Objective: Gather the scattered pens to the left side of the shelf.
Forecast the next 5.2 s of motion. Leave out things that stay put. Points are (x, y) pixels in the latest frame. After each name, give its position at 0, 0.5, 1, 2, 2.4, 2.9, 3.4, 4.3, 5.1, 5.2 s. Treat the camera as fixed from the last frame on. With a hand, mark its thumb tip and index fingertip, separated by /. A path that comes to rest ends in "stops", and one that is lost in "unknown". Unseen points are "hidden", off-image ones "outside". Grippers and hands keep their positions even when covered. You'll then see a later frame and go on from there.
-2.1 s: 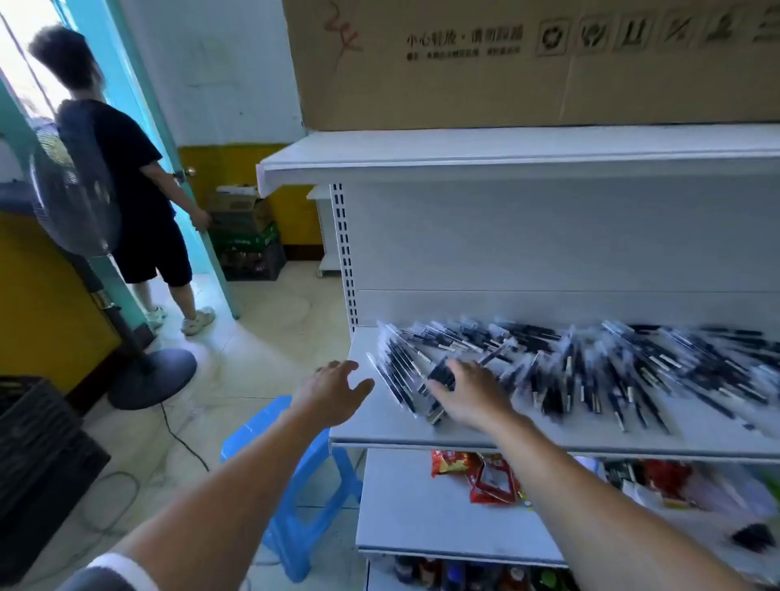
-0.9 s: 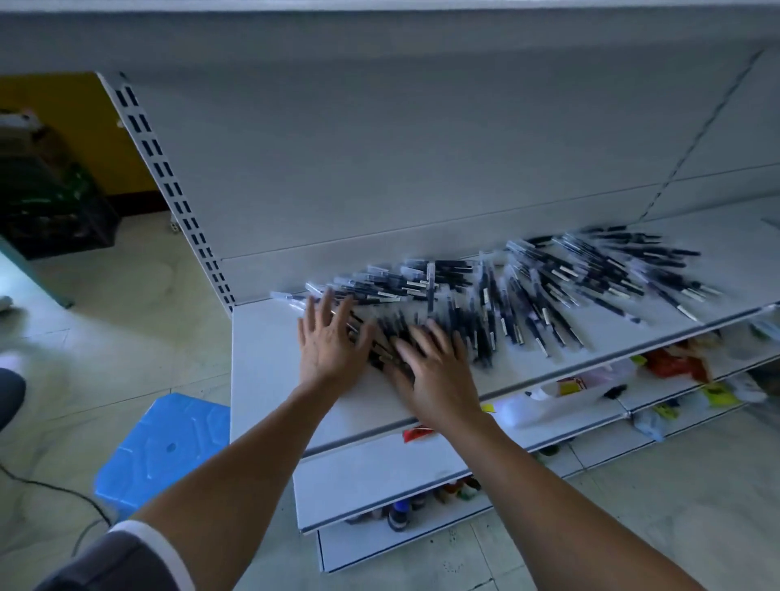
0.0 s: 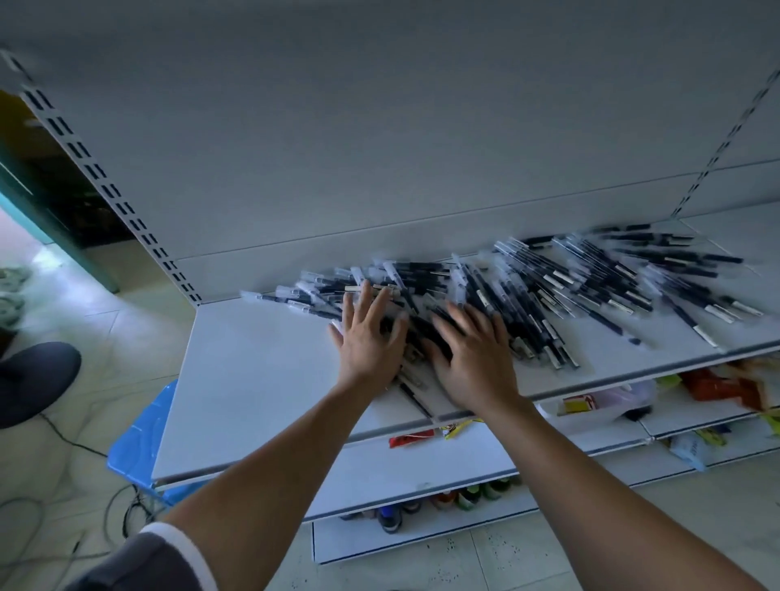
pile of black pens: (506, 299) (488, 301) (511, 293) (581, 280) (565, 283) (589, 277) (592, 271) (569, 272) stops
left hand: (403, 313)/(389, 284) (331, 291)/(303, 269) (373, 287)/(344, 269) (484, 294)/(440, 273) (477, 282)/(443, 267) (535, 291)/(500, 268) (562, 281)/(516, 262) (568, 281)/(523, 261) stops
right hand: (427, 340)/(433, 322) (360, 380)/(380, 331) (419, 347)/(442, 309) (514, 330)/(514, 299) (539, 334)/(535, 293) (609, 305)/(600, 275) (611, 264)/(620, 236) (606, 243)/(608, 233) (609, 238)/(599, 243) (638, 243)/(617, 245)

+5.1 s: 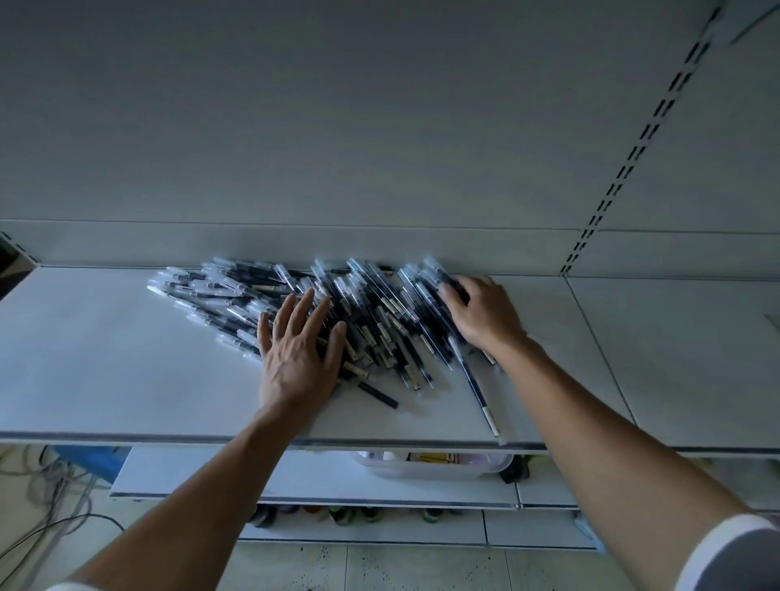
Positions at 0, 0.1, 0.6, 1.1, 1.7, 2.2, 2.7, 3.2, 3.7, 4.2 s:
left hand: (339, 323)/(325, 293) (339, 323)/(325, 293) (343, 329)/(339, 297) (200, 283)/(179, 270) (246, 278)/(211, 269) (255, 280)/(238, 263) (321, 310)/(313, 282) (323, 322)/(322, 293) (326, 307)/(334, 283) (280, 358)/(288, 329)
right hand: (442, 284)/(450, 286) (450, 297)/(462, 292) (416, 323)/(458, 300) (440, 300)/(477, 291) (403, 303)/(434, 283) (316, 370)/(350, 319) (329, 338)/(353, 309) (342, 358)/(363, 323) (316, 380)/(336, 324) (319, 370)/(331, 320)

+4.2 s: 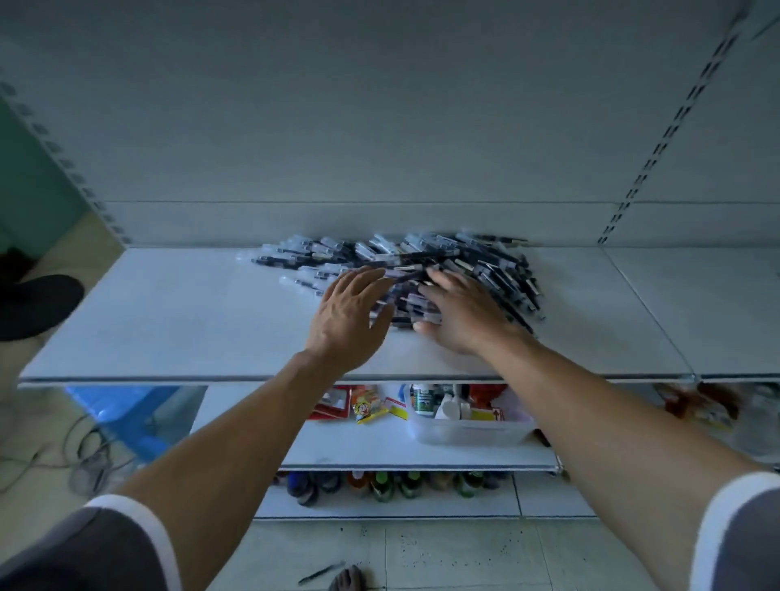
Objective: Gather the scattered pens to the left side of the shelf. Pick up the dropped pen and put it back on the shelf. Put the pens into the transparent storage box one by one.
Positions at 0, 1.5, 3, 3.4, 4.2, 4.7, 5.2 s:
pile of black pens: (408, 278) hidden (379, 284) stops
black pen with clear cap: (321, 573) (307, 576) (500, 298) (526, 288) (572, 273) (637, 274) (726, 305)
black pen with clear cap: hidden hidden hidden (584, 269) (584, 269) (598, 257) (616, 270)
black pen with clear cap: hidden hidden hidden hidden hidden (552, 307) (659, 316)
left hand: (389, 303)/(388, 282) (276, 581)/(272, 580) (430, 359)/(436, 344) (507, 303)/(507, 279) (537, 320)/(558, 313) (592, 253)/(592, 252) (601, 271)/(599, 270)
right hand: (414, 318)/(418, 278) (323, 571)/(317, 564) (508, 332)/(514, 334) (541, 296)/(547, 300) (591, 286)/(587, 292) (646, 291)/(642, 299) (754, 323)/(752, 319)

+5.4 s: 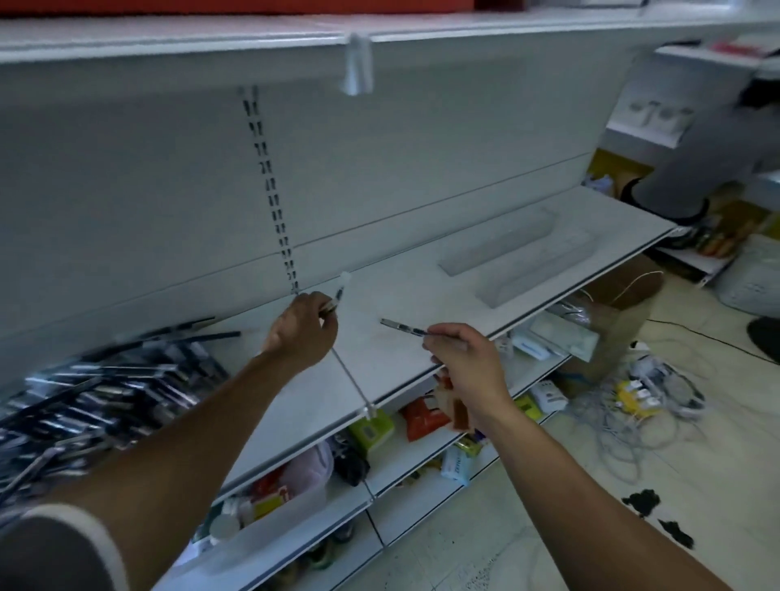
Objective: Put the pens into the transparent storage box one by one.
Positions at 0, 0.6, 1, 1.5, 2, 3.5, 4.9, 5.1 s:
black pen with clear cap: (412, 330) (553, 272) (518, 210) (454, 208) (452, 225) (443, 233) stops
black pen with clear cap: (333, 302) (465, 263) (443, 230) (435, 241) (441, 238) (457, 217) (447, 233) (447, 233)
black pen with clear cap: (352, 351) (466, 311) (444, 269) (458, 272) (470, 265) (468, 242) (497, 195) (487, 208)
left hand: (331, 310)/(330, 315) (463, 266)/(473, 270) (444, 237)/(450, 235) (444, 250)/(442, 243) (455, 251)/(450, 244) (449, 224)/(460, 227) (455, 244)/(435, 238) (454, 246)/(438, 239)
right hand: (426, 338)/(427, 333) (567, 259)/(564, 259) (527, 199)/(529, 200) (461, 189)/(462, 196) (453, 211)/(459, 212) (465, 201)/(467, 201) (490, 178)/(489, 183) (474, 195)/(472, 199)

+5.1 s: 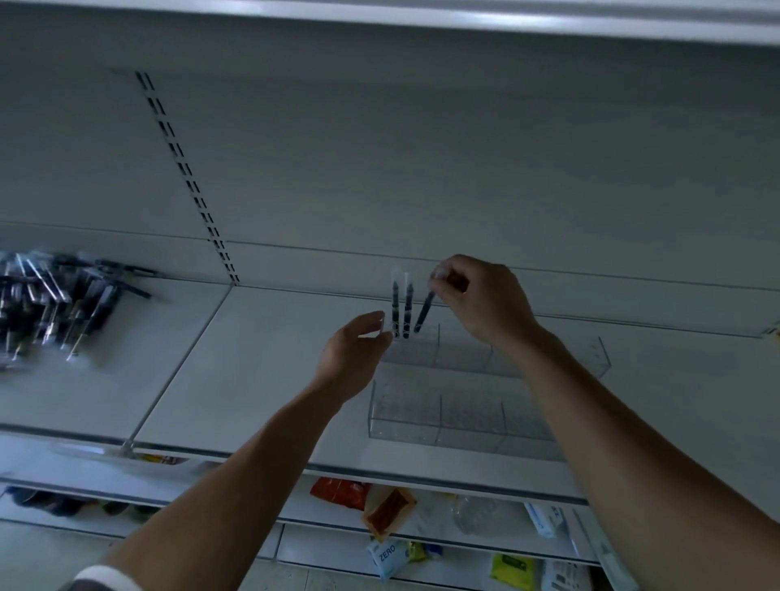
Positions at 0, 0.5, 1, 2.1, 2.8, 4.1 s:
black pen with clear cap: hidden hidden hidden hidden (92, 305) (123, 327)
left hand: (388, 329)/(384, 309) (389, 330)/(386, 313) (385, 333)/(381, 326) outside (15, 345)/(14, 317) (72, 287)/(62, 267)
right hand: (431, 277)/(435, 280) (423, 270)/(428, 273) (424, 294)/(429, 293) (73, 350)/(115, 337) (99, 322)/(110, 326) (112, 333)/(132, 338)

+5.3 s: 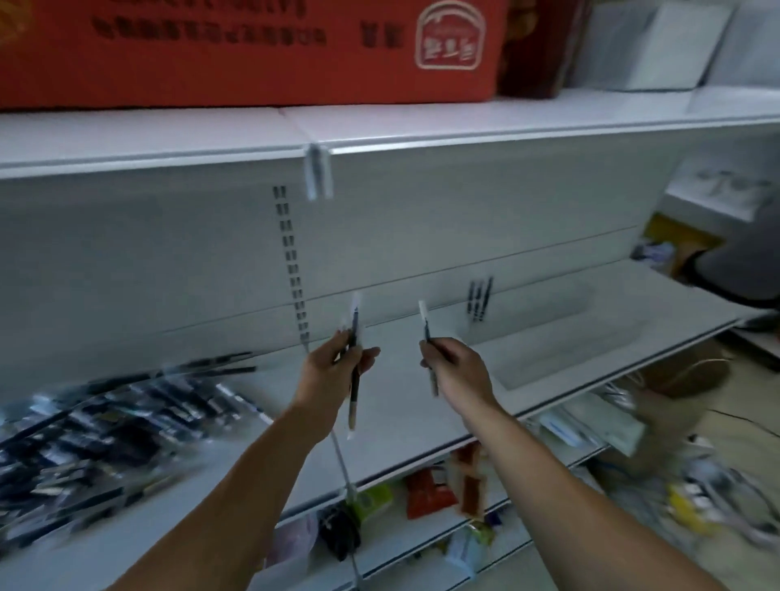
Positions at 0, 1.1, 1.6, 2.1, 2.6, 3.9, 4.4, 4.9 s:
black pen with clear cap: (429, 347) (498, 292) (493, 293) (509, 287) (528, 280) stops
black pen with clear cap: (355, 363) (467, 318) (485, 307) (520, 279) (543, 264) (533, 276) stops
black pen with clear cap: hidden hidden hidden (504, 278) (499, 283) (538, 277) (534, 264) (523, 264)
black pen with clear cap: hidden hidden hidden (499, 287) (493, 287) (536, 294) (510, 287) (511, 285)
left hand: (356, 352)/(357, 338) (472, 313)/(470, 292) (493, 305)/(488, 284) (520, 296)/(516, 278) (501, 300)/(490, 268) (540, 296)/(549, 289) (514, 299)/(519, 298) (511, 295)/(520, 294)
right hand: (424, 341)/(418, 351) (497, 287)/(497, 293) (498, 296)/(491, 285) (533, 284)/(529, 296) (549, 241)/(550, 240) (545, 276)/(545, 280) (535, 250)/(538, 251) (525, 251)/(527, 252)

